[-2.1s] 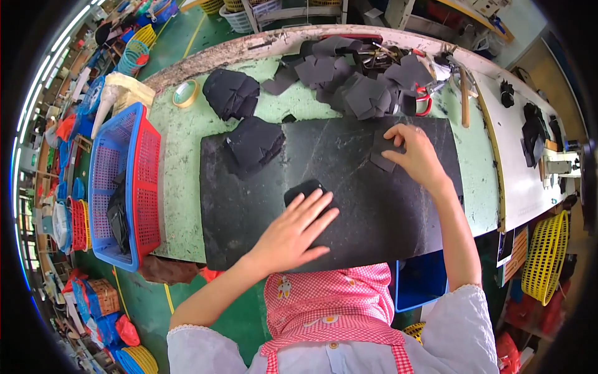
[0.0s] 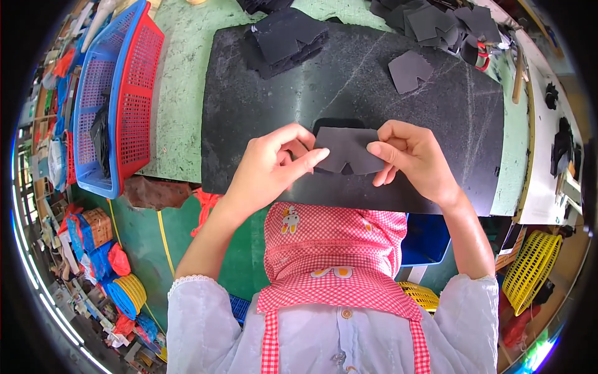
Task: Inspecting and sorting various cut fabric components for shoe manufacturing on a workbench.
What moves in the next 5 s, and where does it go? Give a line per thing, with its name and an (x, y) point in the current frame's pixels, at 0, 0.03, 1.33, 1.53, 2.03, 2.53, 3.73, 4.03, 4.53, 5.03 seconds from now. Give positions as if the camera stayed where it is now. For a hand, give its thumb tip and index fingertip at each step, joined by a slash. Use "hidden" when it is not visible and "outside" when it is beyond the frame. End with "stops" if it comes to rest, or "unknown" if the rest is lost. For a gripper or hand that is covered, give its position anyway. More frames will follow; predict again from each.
stack of black fabric pieces: (288, 41) (288, 41) (302, 30) (338, 47) (328, 55) (336, 64) stops
stack of grey notched pieces: (432, 25) (432, 25) (432, 25) (432, 25) (432, 25) (432, 25) (432, 25) (432, 25) (444, 25) (444, 79)
grey notched piece: (348, 151) (345, 149) (174, 121) stops
black fabric piece: hidden hidden hidden hidden hidden (326, 32) (340, 121) (308, 125) (209, 111) (209, 111)
grey notched piece: (410, 72) (410, 72) (418, 83) (400, 79) (370, 89) (348, 97) (338, 149) (316, 145) (195, 121) (195, 121)
left hand: (318, 148)/(306, 156) (319, 150)/(306, 158) (311, 46)/(305, 22) (340, 65)/(345, 50) (335, 57)/(336, 52) (301, 28)/(303, 31) (314, 155)/(306, 149) (285, 149)/(275, 94) (336, 83)/(347, 51) (337, 74)/(343, 61)
right hand: (371, 146)/(374, 152) (370, 146)/(373, 152) (427, 88)/(422, 67) (403, 95)/(403, 77) (372, 105)/(362, 78) (350, 109)/(346, 83) (358, 145)/(372, 144) (363, 130)/(368, 112) (451, 25)/(464, 24) (452, 93)/(450, 67)

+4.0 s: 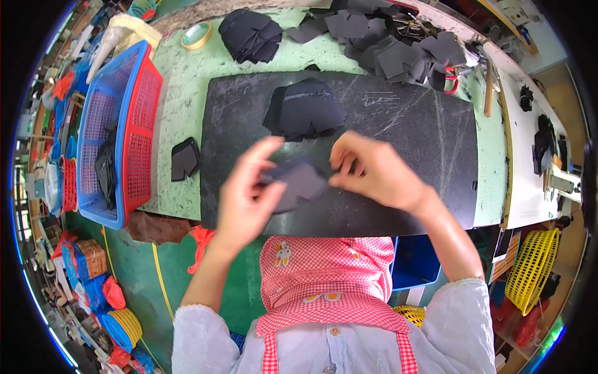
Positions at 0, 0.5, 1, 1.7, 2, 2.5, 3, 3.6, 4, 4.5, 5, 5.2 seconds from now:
stack of grey notched pieces: (399, 62) (410, 59) (413, 111) stops
black fabric piece: (292, 168) (206, 156) (206, 156) (206, 156) (206, 156) (206, 156) (206, 156) (206, 156) hidden hidden hidden hidden
grey notched piece: (299, 185) (194, 165) stops
black fabric piece: hidden hidden hidden (303, 109) (321, 107) (326, 190) (320, 177) (323, 177) (240, 157) (233, 158) stops
grey notched piece: hidden hidden hidden (430, 123) (424, 115) (370, 136) (319, 203) (319, 203) (238, 179) (219, 173) stops
left hand: (274, 189)/(262, 141) (315, 128)/(323, 97) (316, 119)/(321, 106) (289, 107)/(288, 101) (309, 104)/(306, 100) (311, 202)/(314, 194) (307, 194)/(296, 200) (300, 193)/(299, 181) (223, 175)/(214, 131) (319, 136)/(325, 111) (326, 132)/(321, 118) (299, 90)/(290, 87)
right hand: (341, 167)/(345, 151) (417, 57)/(429, 53) (423, 121)/(419, 97) (424, 120)/(431, 111) (412, 110)/(415, 108) (362, 145)/(358, 136) (338, 205)/(349, 212) (340, 202)/(350, 193) (389, 145)/(401, 115) (433, 116)/(445, 97) (401, 109)/(401, 82) (401, 111)/(402, 84)

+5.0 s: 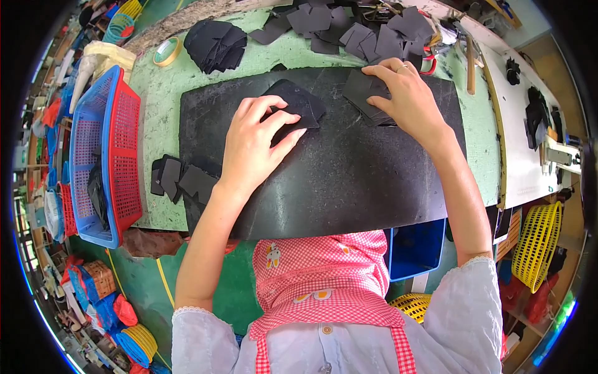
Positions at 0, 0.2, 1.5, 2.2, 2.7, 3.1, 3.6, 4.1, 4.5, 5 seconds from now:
small stack of grey notched pieces: hidden hidden hidden hidden hidden hidden hidden (343, 145) (318, 124) (349, 132)
black fabric piece: hidden (276, 94) (303, 184) (298, 173) (289, 182) (186, 161) stops
grey notched piece: hidden hidden (301, 103) (299, 197) (298, 205) (182, 180) stops
black fabric piece: hidden hidden hidden hidden hidden hidden hidden (269, 92) (289, 178) (192, 166)
left hand: (296, 132)/(290, 119) (265, 94)/(257, 92) (303, 210)/(299, 205) (284, 197)/(273, 200) (274, 203)/(280, 157) (290, 137)/(275, 98) (286, 127)/(284, 106) (253, 103)/(252, 96) (265, 200)/(269, 191) (331, 163)/(349, 132)
right hand: (374, 97)/(370, 70) (374, 100)/(370, 72) (314, 96)/(307, 101) (317, 198)/(330, 206) (314, 198)/(308, 176) (391, 90)/(377, 68) (388, 99)/(385, 83) (350, 128)/(336, 106) (357, 119)/(361, 110) (400, 131)/(404, 126)

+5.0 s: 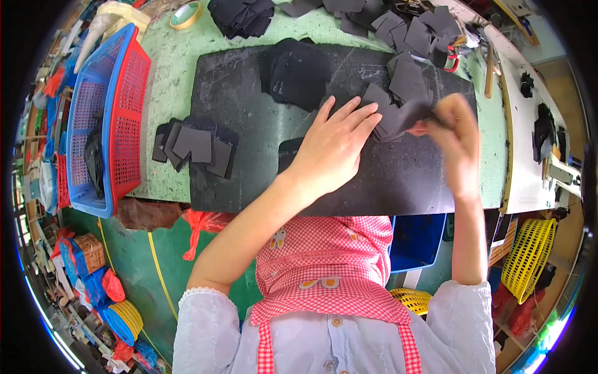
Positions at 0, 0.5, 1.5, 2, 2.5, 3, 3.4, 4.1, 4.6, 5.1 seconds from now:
grey notched piece: (413, 116) (315, 172) (210, 150) (210, 150) (210, 150) (210, 150) (210, 150) hidden hidden hidden
black fabric piece: hidden hidden hidden (301, 85) (249, 93) (303, 135) (303, 135) (303, 135) hidden hidden
grey notched piece: hidden hidden hidden (415, 123) (311, 105) (310, 156) (309, 160) (209, 132) stops
grey notched piece: hidden hidden hidden hidden hidden hidden hidden hidden (398, 138) (311, 113)
left hand: (353, 143)/(376, 115) (300, 168)/(286, 182) (316, 100)/(301, 62) (294, 78)/(297, 71) (234, 115)/(234, 102) (296, 161)/(285, 173) (292, 170)/(281, 172) (315, 90)/(304, 52) (270, 54)/(263, 55) (252, 116)/(247, 98)
right hand: (430, 120)/(434, 115) (335, 162)/(342, 165) (392, 110)/(386, 91) (417, 122)/(428, 115) (323, 92)/(338, 94) (334, 153)/(346, 160) (331, 162)/(343, 162) (396, 118)/(387, 99) (414, 135)/(412, 124) (331, 107)/(346, 101)

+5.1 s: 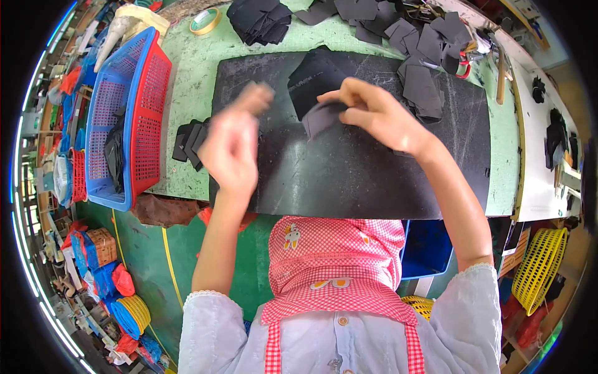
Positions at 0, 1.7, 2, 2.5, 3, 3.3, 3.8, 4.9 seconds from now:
black fabric piece: hidden (304, 151) (333, 189) (216, 125) (216, 125) (216, 125) (216, 125) hidden
grey notched piece: (322, 119) (307, 175) (276, 164) (222, 145) (222, 145) (222, 145) (222, 145) hidden
black fabric piece: hidden hidden hidden hidden (309, 67) (327, 149) (236, 128) (236, 128)
grey notched piece: hidden hidden (375, 167) (396, 170) (340, 110) (369, 134) (320, 160) (235, 150)
left hand: (267, 122)/(262, 104) (301, 183)/(292, 161) (322, 224)/(341, 191) (312, 132)/(312, 90) (273, 73)/(287, 69) (323, 183)/(329, 151) (309, 155)/(296, 167) (339, 107)/(339, 77)
right hand: (342, 113)/(357, 107) (331, 174)/(344, 171) (361, 131)/(376, 138) (370, 134)/(374, 141) (338, 115)/(330, 104) (359, 91)/(357, 85) (342, 150)/(349, 155) (407, 127)/(399, 108)

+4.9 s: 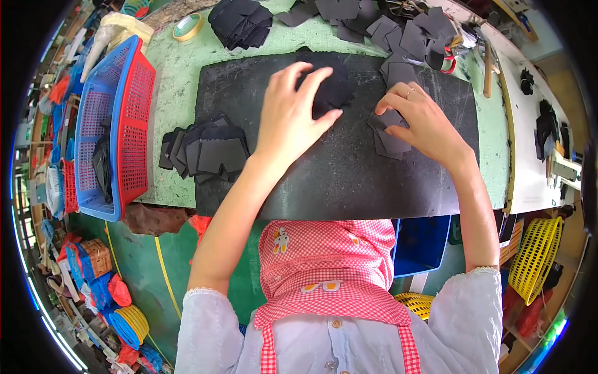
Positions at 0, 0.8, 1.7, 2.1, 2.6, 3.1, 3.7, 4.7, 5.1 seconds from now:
small stack of grey notched pieces: (389, 138) (389, 138) (389, 138) (389, 138) (395, 150) (347, 128) hidden hidden hidden
black fabric piece: hidden (311, 73) (319, 147) (317, 152) (215, 119) (215, 119) (215, 119) (215, 119) hidden
grey notched piece: (388, 122) (357, 115) (320, 172) (320, 177) (215, 139) (215, 139) (215, 139) (215, 139) hidden
black fabric piece: hidden hidden hidden hidden hidden (247, 67) (303, 178) (341, 164) (241, 124)
grey notched piece: hidden hidden hidden hidden hidden hidden (309, 136) (341, 178) (249, 145)
grey notched piece: hidden hidden hidden hidden hidden hidden (398, 150) (387, 181) (412, 177)
left hand: (326, 108)/(325, 78) (290, 64)/(288, 63) (304, 168)/(293, 174) (302, 171)/(311, 133) (329, 108)/(329, 94) (252, 84)/(250, 77) (287, 133)/(292, 148) (341, 220)/(340, 160) (256, 162)/(259, 120)
right hand: (396, 126)/(386, 108) (366, 105)/(358, 104) (338, 169)/(349, 176) (339, 166)/(341, 148) (396, 131)/(393, 118) (352, 112)/(356, 106) (393, 133)/(392, 125) (347, 146)/(364, 147) (380, 132)/(383, 131)

